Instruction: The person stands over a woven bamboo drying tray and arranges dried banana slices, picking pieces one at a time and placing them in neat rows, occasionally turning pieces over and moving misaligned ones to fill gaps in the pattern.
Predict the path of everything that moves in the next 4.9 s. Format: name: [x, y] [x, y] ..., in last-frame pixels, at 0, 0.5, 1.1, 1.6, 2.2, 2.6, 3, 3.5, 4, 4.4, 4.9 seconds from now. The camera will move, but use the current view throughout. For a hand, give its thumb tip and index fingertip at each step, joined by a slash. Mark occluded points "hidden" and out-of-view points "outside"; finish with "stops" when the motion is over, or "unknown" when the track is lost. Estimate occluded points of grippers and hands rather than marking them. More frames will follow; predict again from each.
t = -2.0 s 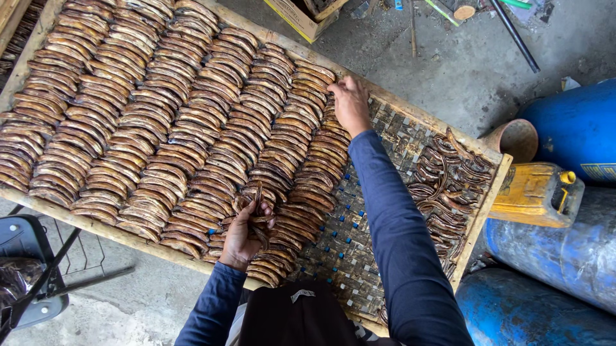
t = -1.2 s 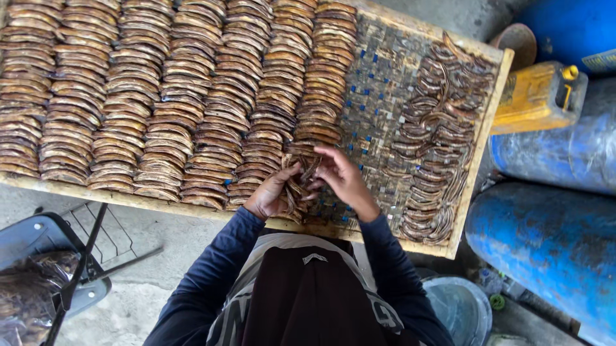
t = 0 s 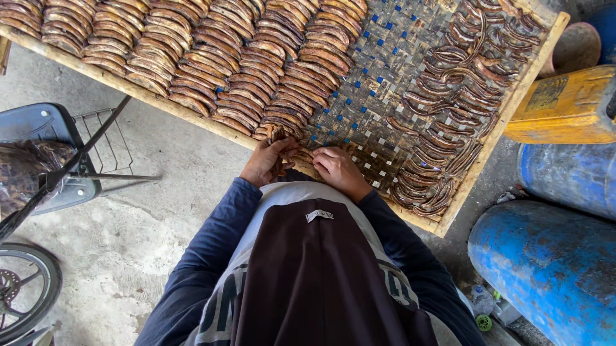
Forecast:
bunch of dried banana slices: [279, 146] [279, 146] [291, 151] [286, 139] [297, 134] [294, 132] [288, 143] [288, 149] [279, 137] [287, 125] [306, 123]
dried banana slice: hidden hidden [297, 134] [316, 143] [311, 150] stops
dried banana slice: hidden hidden hidden hidden hidden hidden hidden [289, 136] [309, 132] [302, 135] [316, 140]
left hand: [285, 140]/[291, 139] [285, 138]/[293, 139] [292, 126]/[310, 137] [286, 126]/[300, 130] [309, 134]/[309, 137] [303, 129]/[307, 133] [281, 108]/[311, 127] [292, 138]/[292, 131] [287, 124]/[291, 124] [302, 128]/[302, 124] [316, 130]/[314, 122]
right hand: [315, 166]/[316, 162] [327, 176]/[329, 174] [305, 136]/[307, 127] [332, 159]/[332, 156] [325, 159]/[324, 155] [326, 160]/[329, 158] [299, 145]/[301, 132] [309, 149]/[307, 141] [328, 136]/[327, 131] [314, 138]/[311, 132] [331, 146]/[333, 142]

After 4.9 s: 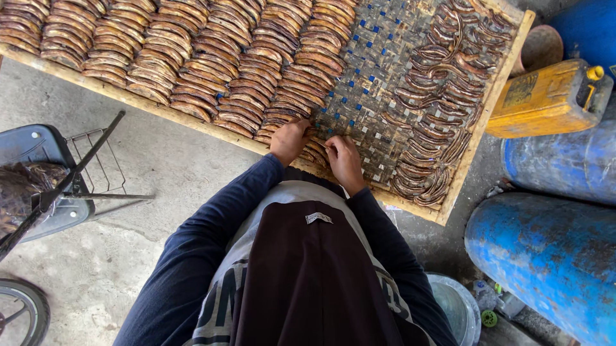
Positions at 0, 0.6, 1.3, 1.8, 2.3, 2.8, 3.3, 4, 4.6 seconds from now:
bunch of dried banana slices: [302, 129] [288, 125] [292, 131] [290, 126] [284, 117] [291, 123] hidden hidden [289, 123]
orange-brown dried banana slice: hidden hidden [311, 122] [310, 131] [312, 134] [317, 138] [322, 145] [321, 134] [318, 136]
left hand: [312, 134]/[309, 127] [304, 118]/[303, 127] [309, 125]/[309, 122] [299, 115]/[297, 116] [288, 107]/[287, 107] [304, 123]/[304, 121] [312, 137]/[307, 132] [314, 131]/[310, 124] [286, 85]/[303, 100]
right hand: [328, 148]/[329, 144] [340, 141]/[343, 138] [316, 128]/[320, 118] [320, 134]/[323, 130] [328, 141]/[332, 138] [333, 141]/[334, 139] [338, 152]/[340, 149] [330, 136]/[333, 131] [331, 137]/[336, 131]

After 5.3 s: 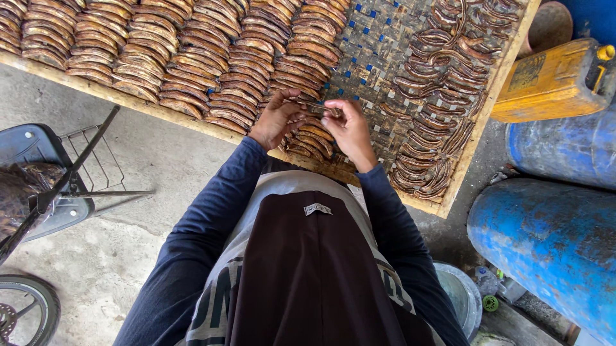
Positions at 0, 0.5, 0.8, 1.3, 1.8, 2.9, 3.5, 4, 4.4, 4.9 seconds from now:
bunch of dark dried banana slices: hidden hidden hidden hidden hidden hidden hidden hidden [440, 31] [435, 44]
dried banana slice: [313, 106] [323, 115] [322, 104] [318, 119] stops
left hand: [296, 107]/[297, 95] [328, 114]/[323, 106] [314, 93]/[312, 95] [305, 116]/[301, 110] [292, 86]/[303, 89] [310, 113]/[310, 108] [291, 114]/[292, 109] [297, 128]/[298, 123] [277, 138]/[278, 132] [256, 158]/[254, 153]
right hand: [326, 117]/[328, 106] [325, 117]/[336, 96] [330, 116]/[337, 100] [330, 127]/[333, 124] [328, 123]/[332, 116] [337, 121]/[342, 118] [389, 129]/[392, 118] [387, 116]/[391, 109] [428, 37]/[454, 29] [432, 57]/[444, 49]

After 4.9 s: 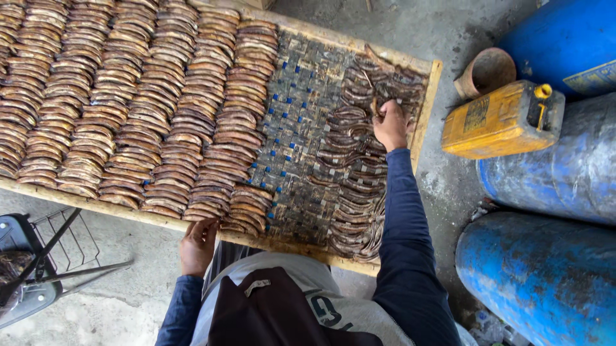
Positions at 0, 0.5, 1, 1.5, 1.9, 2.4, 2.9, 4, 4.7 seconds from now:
bunch of dark dried banana slices: [375, 104] [373, 66] [365, 104] [347, 118] [357, 116] [397, 124] [371, 134] [261, 202] [248, 188]
dried banana slice: hidden hidden hidden hidden hidden hidden hidden [275, 184] [276, 171]
left hand: [215, 225]/[213, 220] [219, 235]/[218, 229] [220, 234]/[218, 230] [227, 221]/[226, 217] [235, 220]/[233, 216] [238, 214]/[237, 209] [248, 221]/[250, 212] [264, 184]/[274, 182] [253, 177]/[255, 176]
right hand: [375, 115]/[383, 107] [370, 77]/[384, 61] [364, 117]/[368, 98] [353, 131]/[355, 111] [365, 123]/[369, 111] [393, 132]/[410, 125] [366, 139]/[374, 140] [277, 184]/[277, 172] [286, 173]/[278, 157]

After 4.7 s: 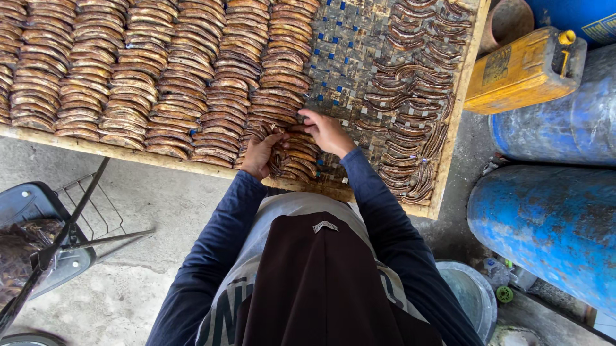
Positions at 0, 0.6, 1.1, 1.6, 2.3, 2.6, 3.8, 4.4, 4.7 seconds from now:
bunch of dark dried banana slices: [273, 146] [276, 146] [286, 155] [277, 149] [279, 142] [284, 141] [261, 157] [240, 197] [248, 195]
reddish dried banana slice: hidden hidden hidden [307, 132] [301, 135] [303, 136] [344, 16] outside outside
left hand: [278, 134]/[280, 133] [280, 131]/[283, 130] [279, 124]/[305, 134] [292, 139]/[296, 134] [298, 135]/[299, 133] [301, 141]/[300, 133] [257, 138]/[260, 137] [233, 182]/[235, 179] [238, 176]/[241, 171]
right hand: [311, 129]/[302, 113] [322, 138]/[314, 130] [301, 136]/[299, 120] [316, 125]/[316, 115] [306, 138]/[304, 134] [309, 139]/[307, 134] [343, 25]/[345, 16] outside outside

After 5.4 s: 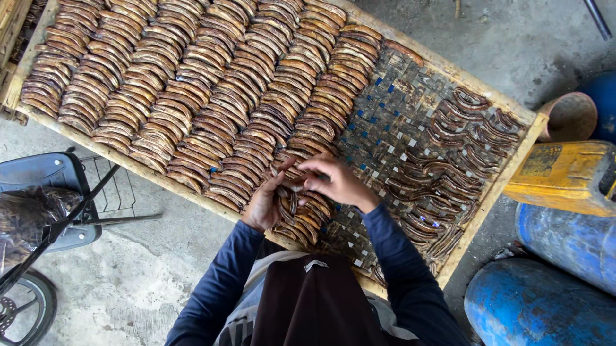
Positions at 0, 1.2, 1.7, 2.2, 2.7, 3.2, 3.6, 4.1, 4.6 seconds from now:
bunch of dark dried banana slices: [286, 195] [276, 202] [302, 203] [298, 191] [304, 199] [300, 188] [310, 149] [317, 153] [319, 167]
dried banana slice: hidden hidden hidden hidden [312, 184] [324, 176] [333, 164] [337, 175] [335, 183]
left hand: [280, 172]/[295, 159] [263, 176]/[278, 175] [304, 178]/[316, 180] [291, 164]/[310, 161] [300, 165]/[329, 184] [314, 164]/[326, 174] [325, 161]/[324, 156] [326, 167]/[323, 161] [330, 185]/[329, 172]
right hand: [308, 182]/[304, 168] [335, 200]/[336, 197] [336, 206]/[336, 202] [336, 186]/[330, 177] [316, 182]/[313, 166] [330, 166]/[331, 160] [344, 173]/[346, 171] [352, 183]/[352, 181] [330, 164]/[335, 162]

